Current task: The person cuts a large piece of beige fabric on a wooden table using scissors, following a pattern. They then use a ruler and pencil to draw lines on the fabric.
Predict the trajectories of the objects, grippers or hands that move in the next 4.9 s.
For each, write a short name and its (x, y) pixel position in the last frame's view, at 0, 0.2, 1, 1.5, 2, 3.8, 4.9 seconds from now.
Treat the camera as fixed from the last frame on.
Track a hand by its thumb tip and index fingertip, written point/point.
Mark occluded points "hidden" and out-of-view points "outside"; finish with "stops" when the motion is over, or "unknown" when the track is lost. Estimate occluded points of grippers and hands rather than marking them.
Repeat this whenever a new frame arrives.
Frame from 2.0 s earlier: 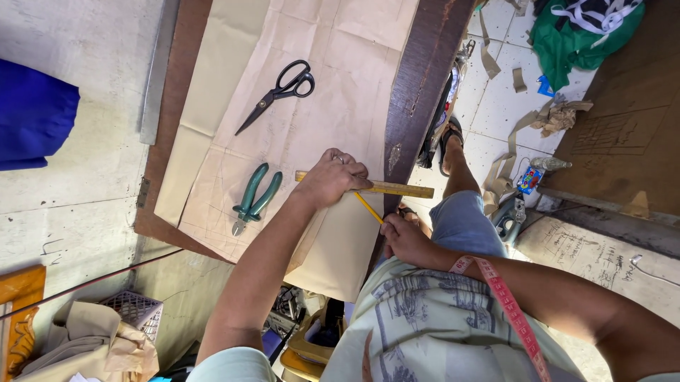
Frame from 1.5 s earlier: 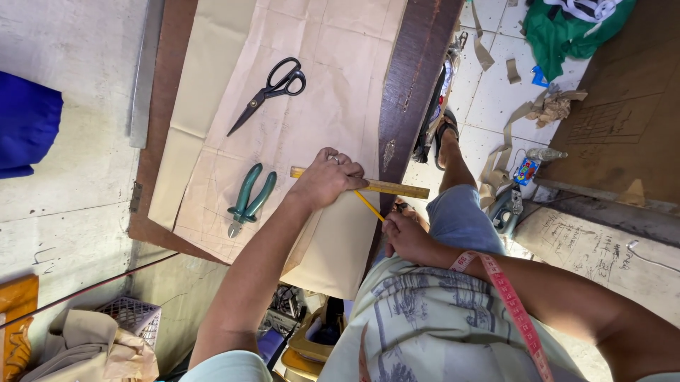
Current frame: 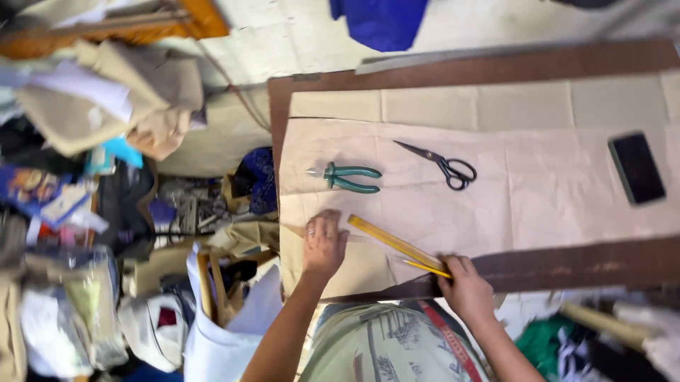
wooden ruler: (397, 243) (369, 229) (388, 223) (356, 221) (346, 185) (315, 186) hidden
yellow pencil: (428, 268) (395, 227) (446, 216) (409, 230) (358, 163) hidden hidden
green-handled pliers: (344, 177) (344, 177) (436, 204) hidden hidden hidden hidden
left hand: (346, 233)/(336, 214) (364, 239)/(360, 227) (361, 219)/(355, 208) (328, 224)/(325, 215) (336, 224)/(331, 217) (312, 218)/(311, 214) unknown
right hand: (439, 278)/(440, 256) (404, 233)/(405, 212) (431, 223)/(437, 227) (413, 224)/(400, 206) (364, 146)/(344, 149) unknown

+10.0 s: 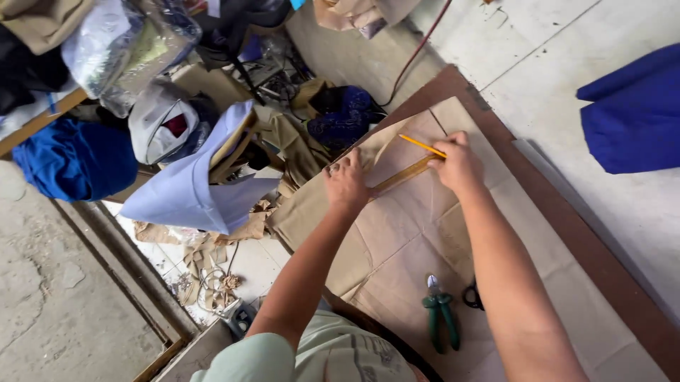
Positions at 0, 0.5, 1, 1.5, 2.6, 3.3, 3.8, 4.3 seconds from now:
yellow pencil: (423, 145) (427, 146) (423, 145) (423, 144) (421, 160) (467, 172) (377, 175) (401, 163)
left hand: (376, 195)/(356, 154) (367, 199)/(357, 171) (370, 196)/(360, 173) (372, 197)/(360, 173) (371, 195)/(370, 177) (390, 216)/(382, 193) (413, 227)/(384, 187) (410, 222)/(383, 185)
right hand: (431, 164)/(432, 153) (431, 162)/(432, 153) (430, 161)/(430, 154) (431, 160)/(430, 153) (436, 165)/(433, 156) (486, 180)/(478, 166) (404, 167)/(389, 166) (428, 152)/(409, 154)

